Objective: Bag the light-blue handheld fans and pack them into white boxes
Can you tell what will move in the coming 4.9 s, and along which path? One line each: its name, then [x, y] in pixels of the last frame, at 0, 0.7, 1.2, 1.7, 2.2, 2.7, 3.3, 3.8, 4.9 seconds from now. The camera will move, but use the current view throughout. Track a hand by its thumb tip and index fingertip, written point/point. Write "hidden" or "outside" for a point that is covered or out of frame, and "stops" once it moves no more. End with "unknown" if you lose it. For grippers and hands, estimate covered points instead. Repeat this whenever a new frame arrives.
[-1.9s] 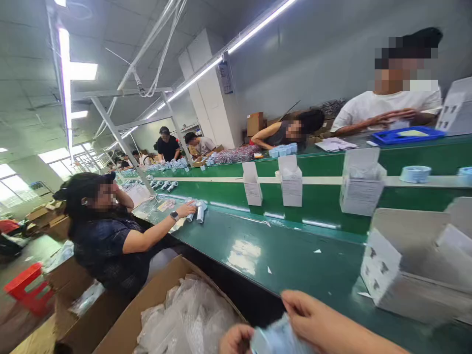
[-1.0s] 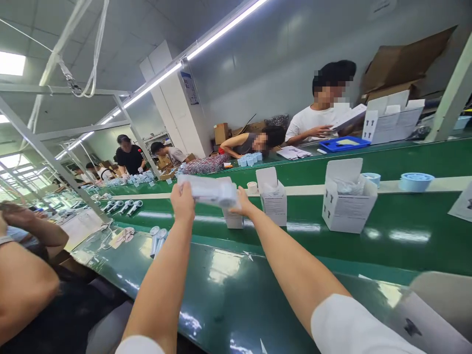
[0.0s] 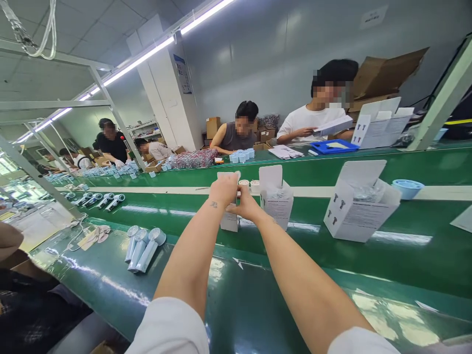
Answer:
white product box: [230, 214] [218, 199] [233, 192] stops
light-blue handheld fan: [139, 250] [137, 247] [151, 339] outside outside hidden hidden hidden outside
left hand: [234, 186]/[234, 186] [151, 263]/[145, 262] outside outside unknown
right hand: [228, 210]/[232, 190] [212, 208]/[218, 185] [128, 352]/[139, 346] outside outside unknown

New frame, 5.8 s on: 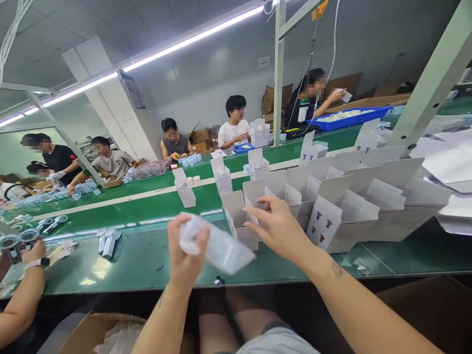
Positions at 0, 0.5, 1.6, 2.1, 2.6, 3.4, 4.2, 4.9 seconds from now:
light-blue handheld fan: [214, 245] [248, 201] [218, 228] hidden hidden hidden hidden hidden
clear bubble-wrap bag: [218, 246] [248, 200] [217, 227] hidden hidden hidden hidden hidden
white product box: [240, 218] [249, 227] [221, 235] [163, 194] [159, 193] [140, 216] stops
light-blue handheld fan: [111, 243] [111, 243] [111, 243] [114, 243] [115, 245] [170, 333] [173, 339] hidden
clear bubble-wrap bag: hidden hidden hidden hidden hidden outside outside [135, 344]
left hand: [207, 225]/[191, 215] [245, 197]/[240, 188] [217, 240]/[216, 244] [112, 250]/[112, 253] [116, 247]/[115, 255] outside outside [134, 348]/outside
right hand: [248, 221]/[243, 213] [257, 210]/[258, 216] [229, 258]/[226, 218] [165, 209]/[169, 196] [163, 206]/[170, 191] [136, 332]/[140, 339] [149, 339]/[140, 349] unknown

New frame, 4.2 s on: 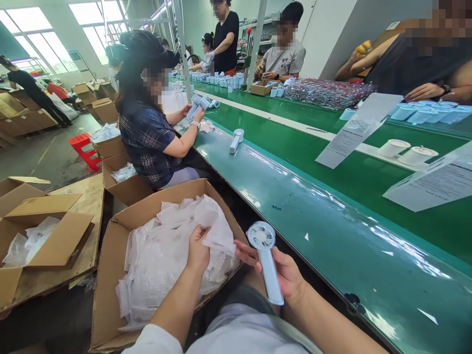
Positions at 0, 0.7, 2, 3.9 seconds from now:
light-blue handheld fan: [266, 260] hidden [265, 288] hidden
clear bubble-wrap bag: [218, 232] [243, 232] [221, 243] hidden
light-blue handheld fan: [236, 141] [236, 141] [236, 141] [276, 204]
left hand: [213, 227]/[210, 227] [247, 236]/[242, 243] [255, 286]/[264, 290] [271, 209]/[269, 219]

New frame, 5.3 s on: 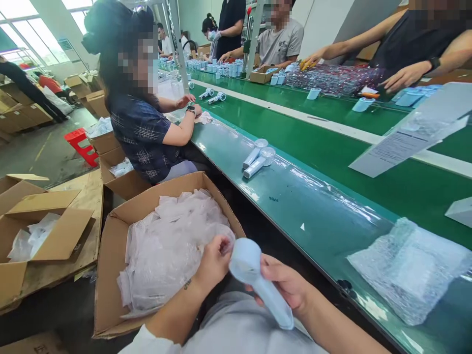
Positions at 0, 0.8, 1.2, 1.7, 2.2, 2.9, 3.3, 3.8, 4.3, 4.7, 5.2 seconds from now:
light-blue handheld fan: [260, 280] [275, 294] [283, 283] [292, 290] [286, 301] [285, 303] [283, 310] [291, 317] [290, 304] [297, 312] [309, 318]
clear bubble-wrap bag: [223, 239] [242, 232] [236, 230] [247, 241] [245, 254] [247, 250] [238, 247] [251, 249] [261, 249] [265, 261] [307, 313]
left hand: [237, 254]/[230, 251] [235, 247]/[235, 249] [238, 257]/[243, 254] [257, 257]/[258, 252] [262, 275]/[250, 267] [259, 278]/[256, 266] [261, 271]/[269, 277] [273, 282]/[280, 283] [261, 274]/[267, 278] [274, 289]/[281, 290] [293, 282]/[299, 292]
right hand: [261, 266]/[245, 260] [271, 286]/[257, 272] [279, 266]/[272, 253] [290, 278]/[271, 261] [280, 283]/[269, 272] [281, 281]/[277, 276] [277, 282]/[280, 291] [289, 288]/[290, 296] [298, 284]/[299, 290] [303, 298]/[319, 317] [361, 341]/outside

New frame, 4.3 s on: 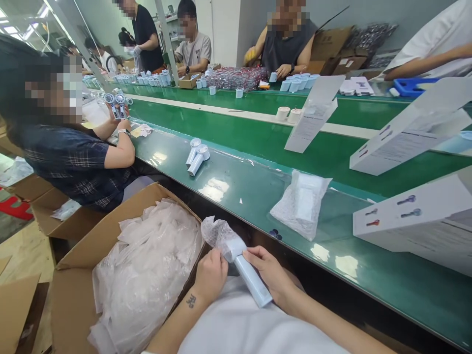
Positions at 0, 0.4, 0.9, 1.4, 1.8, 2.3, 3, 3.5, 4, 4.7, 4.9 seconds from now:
light-blue handheld fan: [246, 269] [252, 272] [251, 273] [262, 205] [279, 186] stops
clear bubble-wrap bag: [219, 235] [224, 244] [251, 270] [260, 204] [278, 187] stops
light-blue handheld fan: [198, 159] [198, 159] [198, 159] [198, 159] [201, 161] [220, 221] [208, 242] [215, 257] [220, 268] [234, 269] [239, 279]
clear bubble-wrap bag: hidden hidden hidden hidden hidden [159, 221] [172, 231] [188, 239] [197, 234] [205, 246] [237, 252]
left hand: [219, 256]/[224, 257] [229, 264]/[235, 262] [230, 251]/[236, 256] [231, 201]/[240, 203] [203, 168]/[201, 176] [168, 211]/[171, 214] [161, 219]/[159, 222] [200, 246]/[200, 242] [190, 240]/[196, 244] [212, 253]/[213, 265] [219, 262]/[219, 274]
right hand: [241, 250]/[247, 255] [249, 259]/[263, 269] [269, 270]/[282, 281] [259, 202]/[262, 195] [268, 189]/[272, 183] [210, 213]/[211, 216] [201, 233]/[198, 238] [209, 250]/[201, 241] [213, 264]/[209, 251] [225, 251]/[237, 258] [251, 286]/[264, 285]

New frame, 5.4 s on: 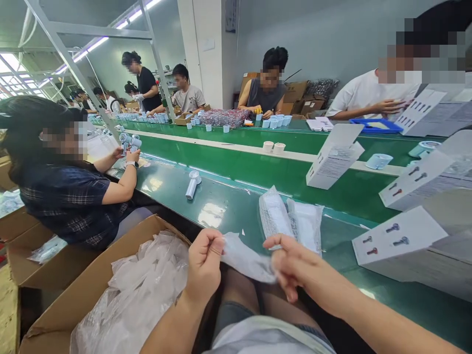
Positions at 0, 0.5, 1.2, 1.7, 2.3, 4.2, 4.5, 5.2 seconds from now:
light-blue handheld fan: [249, 260] [252, 226] [254, 206] stops
clear bubble-wrap bag: [247, 259] [251, 227] [254, 207] stops
light-blue handheld fan: [192, 184] [192, 184] [192, 185] [187, 221] [205, 303] [241, 268] [252, 260] [336, 282]
clear bubble-wrap bag: hidden hidden [162, 248] [180, 280] [178, 322] [214, 249] [243, 266] [337, 281]
left hand: [221, 239]/[225, 249] [182, 238]/[182, 240] [141, 242]/[141, 245] [182, 274]/[178, 273] [191, 295]/[187, 304] unknown

